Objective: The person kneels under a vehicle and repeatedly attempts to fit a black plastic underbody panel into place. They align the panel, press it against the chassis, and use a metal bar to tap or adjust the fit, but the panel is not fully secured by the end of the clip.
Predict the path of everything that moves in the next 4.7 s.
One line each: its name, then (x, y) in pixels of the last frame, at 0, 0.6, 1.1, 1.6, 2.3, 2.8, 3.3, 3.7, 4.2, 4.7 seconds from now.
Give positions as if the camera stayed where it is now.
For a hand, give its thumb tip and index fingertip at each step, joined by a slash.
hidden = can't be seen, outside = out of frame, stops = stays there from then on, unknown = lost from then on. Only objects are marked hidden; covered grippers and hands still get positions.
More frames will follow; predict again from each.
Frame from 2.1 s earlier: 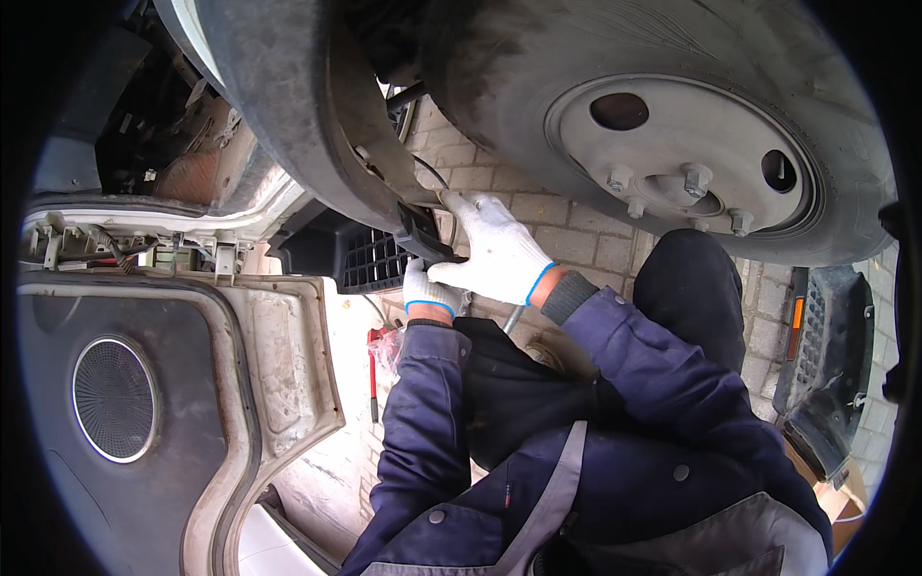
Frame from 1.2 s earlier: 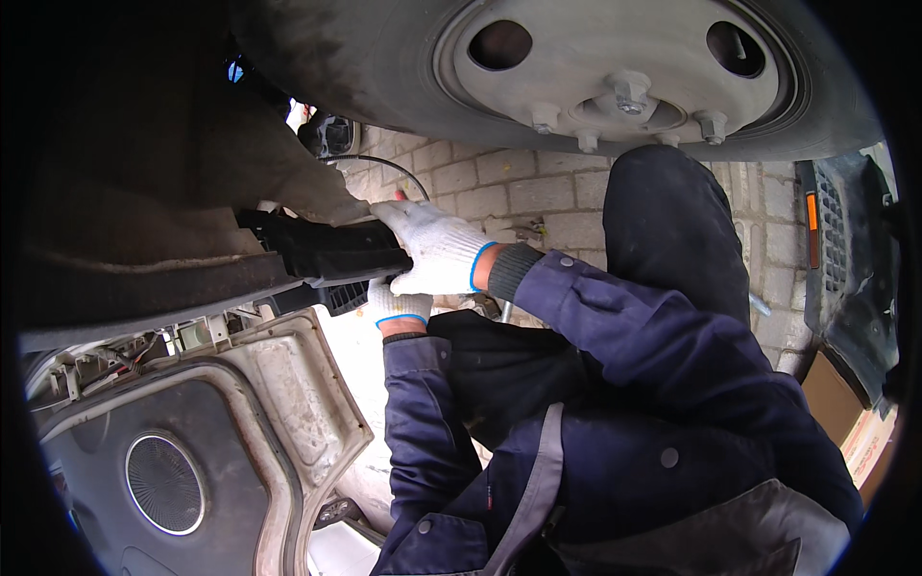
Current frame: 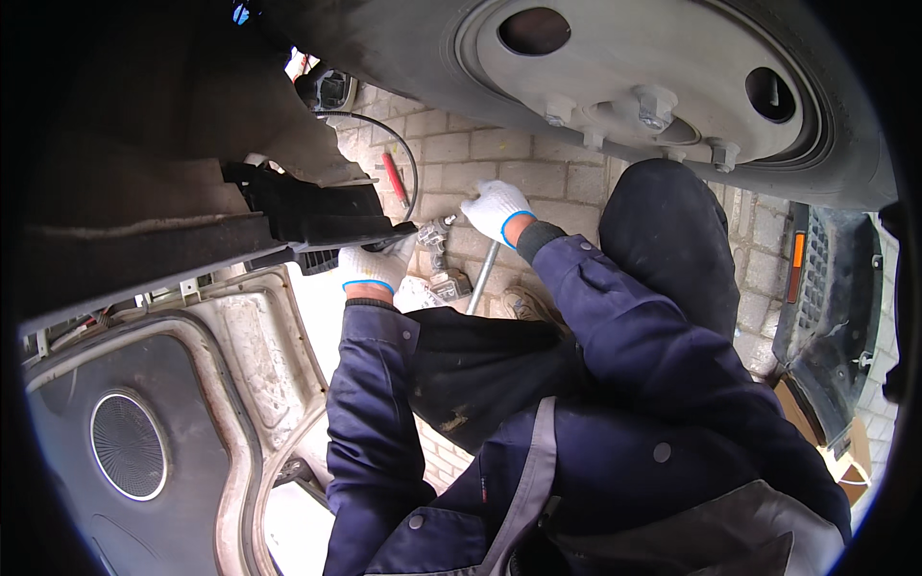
black plastic step panel with grid: (317, 230) (329, 224) (360, 188) (378, 168) (388, 163) (401, 161) (419, 161) (418, 160) (410, 163) (393, 169)
left hand: (355, 221)/(377, 214) (340, 233)/(384, 209) (347, 242)/(373, 202) (329, 263)/(351, 227) (333, 253)/(346, 228) (332, 255)/(349, 232) (333, 253)/(357, 237) (337, 250)/(355, 235) (342, 246)/(354, 228) (347, 242)/(369, 217)
right hand: (463, 201)/(478, 194) (424, 215)/(423, 160) (396, 226)/(365, 189) (355, 191)/(356, 181) (365, 201)/(359, 176) (433, 193)/(405, 192) (454, 201)/(443, 205) (462, 199)/(441, 195) (406, 222)/(388, 214) (375, 222)/(364, 205)

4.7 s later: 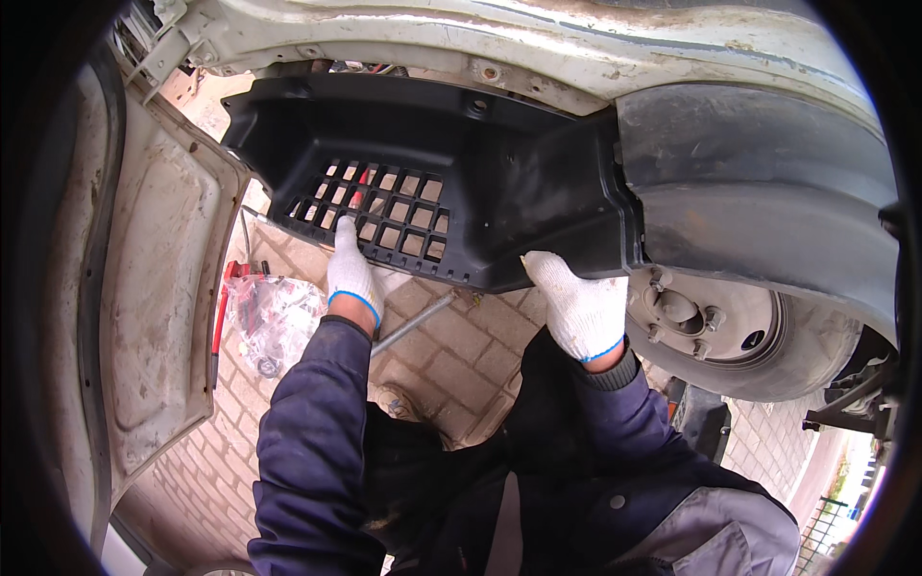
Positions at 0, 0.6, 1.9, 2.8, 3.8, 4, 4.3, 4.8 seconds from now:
black plastic step panel with grid: (432, 184) (440, 288) (478, 308) (468, 337) (468, 337) (472, 323) (471, 302) (464, 321)
claw hammer with silver pipe handle: (411, 325) (411, 325) hidden hidden (410, 361) (391, 370) (362, 391) (343, 370)
rusty sledgehammer with dark handle: hidden hidden hidden (566, 419) (576, 458) (577, 456) (570, 455) (576, 450)
left hand: (347, 216)/(380, 208) (401, 317)/(412, 321) (525, 177)/(499, 178) (448, 226)/(448, 223) (404, 368)/(398, 367) (386, 380)/(378, 378) (359, 421)/(351, 423) (347, 444)/(341, 443)
right hand: (532, 261)/(540, 238) (503, 309)/(507, 306) (582, 313)/(565, 311) (566, 434)/(573, 433) (569, 481)/(565, 479) (573, 477)/(568, 475) (560, 474)/(558, 476) (569, 467)/(568, 467)

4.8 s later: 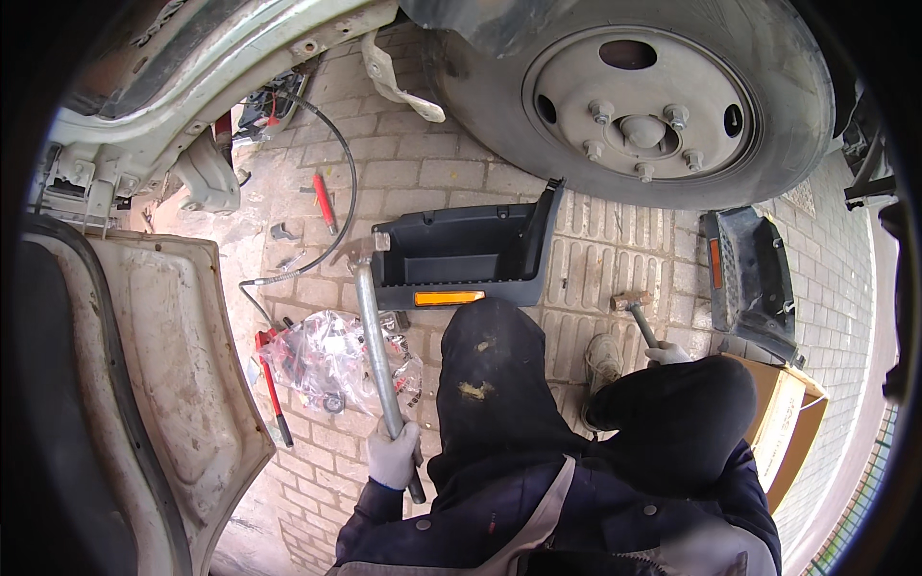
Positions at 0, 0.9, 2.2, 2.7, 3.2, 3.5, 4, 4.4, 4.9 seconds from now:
claw hammer with silver pipe handle: (379, 360) (670, 316) (608, 271) (563, 238) (533, 260) (708, 229) (662, 243) (517, 264) (595, 236)
rusty sledgehammer with dark handle: (647, 331) (552, 308) (402, 249) (388, 252) (368, 258) (376, 255) (358, 242) (339, 243) (357, 254)
left hand: (415, 425)/(410, 428) (569, 379)/(568, 355) (386, 145)/(379, 162) (378, 145)/(372, 161) (359, 147)/(341, 157) (376, 145)/(352, 153) (356, 134)/(336, 144) (355, 133)/(332, 142) (370, 142)/(345, 150)
right hand: (648, 350)/(649, 352) (576, 368)/(575, 303) (599, 278)/(593, 284) (552, 222)/(548, 249) (586, 209)/(572, 236) (721, 204)/(695, 210) (658, 231)/(643, 248) (518, 249)/(519, 272) (627, 208)/(611, 225)

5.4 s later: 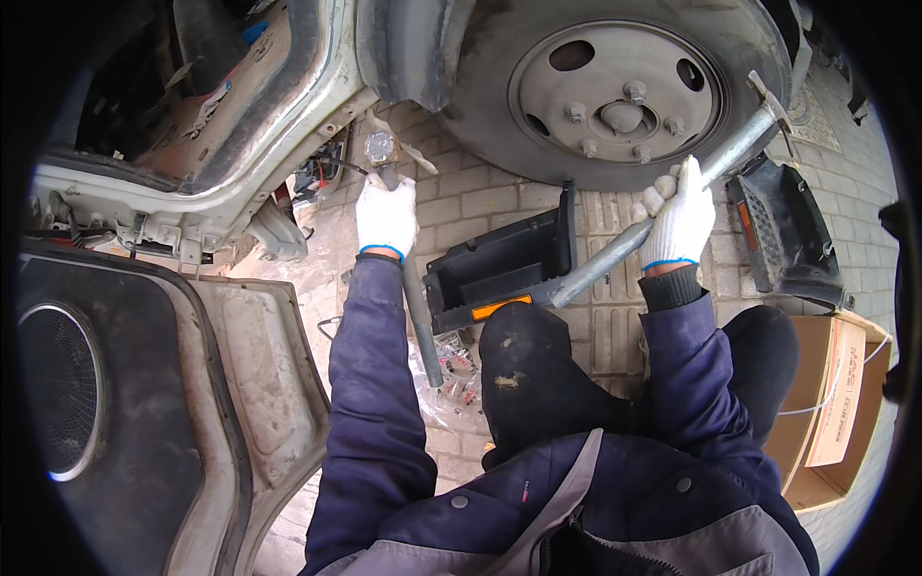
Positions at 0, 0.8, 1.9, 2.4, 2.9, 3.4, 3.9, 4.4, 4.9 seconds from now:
claw hammer with silver pipe handle: (677, 202) (521, 256) (583, 229) (489, 228) (483, 170) (475, 181) (482, 196) (473, 214) (507, 213)
rusty sledgehammer with dark handle: (409, 266) (403, 279) (424, 280) (439, 376) (475, 459) (477, 459) (488, 461) stops
left hand: (407, 179)/(394, 186) (405, 186)/(399, 190) (427, 195)/(421, 195) (437, 303)/(441, 326) (469, 419)/(471, 426) (471, 418)/(472, 425) (484, 425)/(485, 433) (490, 429)/(490, 435) (495, 437)/(494, 443)
right hand: (681, 160)/(672, 181) (514, 243)/(530, 256) (568, 223)/(573, 242) (518, 250)/(539, 235) (514, 198)/(542, 189) (510, 204)/(545, 192) (513, 222)/(551, 208) (504, 239)/(539, 218) (540, 228)/(572, 209)

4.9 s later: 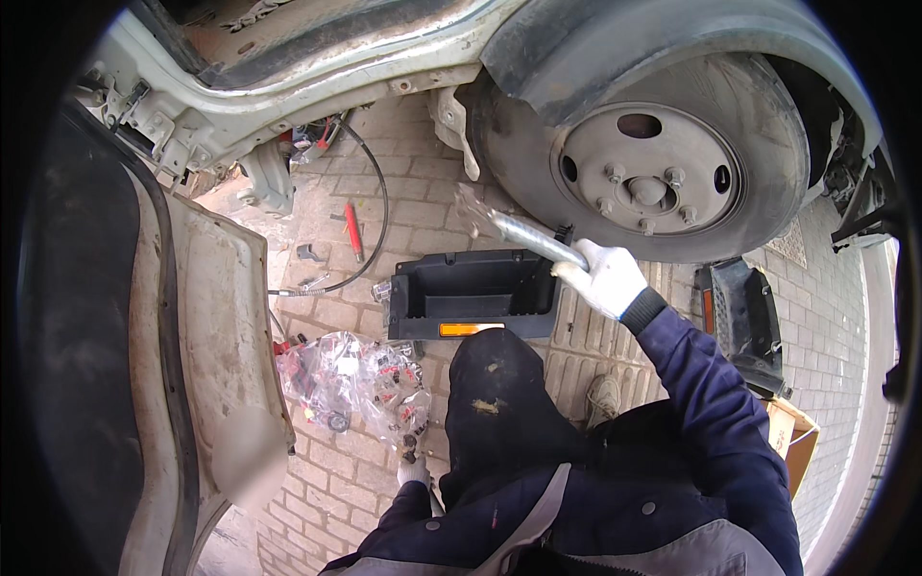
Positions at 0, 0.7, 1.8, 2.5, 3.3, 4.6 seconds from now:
black plastic step panel with grid: (473, 295) (473, 295) (455, 276) (433, 231) (388, 241) (407, 216)
claw hammer with silver pipe handle: (539, 243) (655, 386) (635, 387) hidden hidden hidden
left hand: (422, 455)/(420, 461) (415, 404)/(421, 412) (398, 338)/(390, 315) (352, 309)/(358, 277) (294, 270)/(311, 239) (312, 255)/(324, 232)
right hand: (558, 266)/(583, 257) (681, 395)/(692, 399) (568, 295)/(565, 277) (555, 255)/(559, 242) (478, 299)/(478, 283) (477, 233)/(478, 218)

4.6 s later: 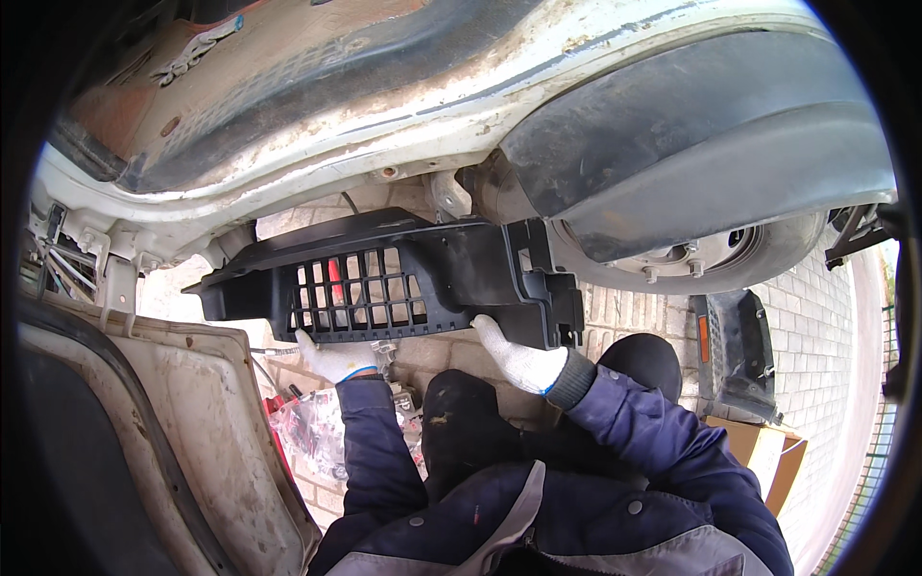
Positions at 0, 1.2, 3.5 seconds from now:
right hand: (481, 320)/(479, 301) (503, 287)/(507, 259) (501, 274)/(508, 246)

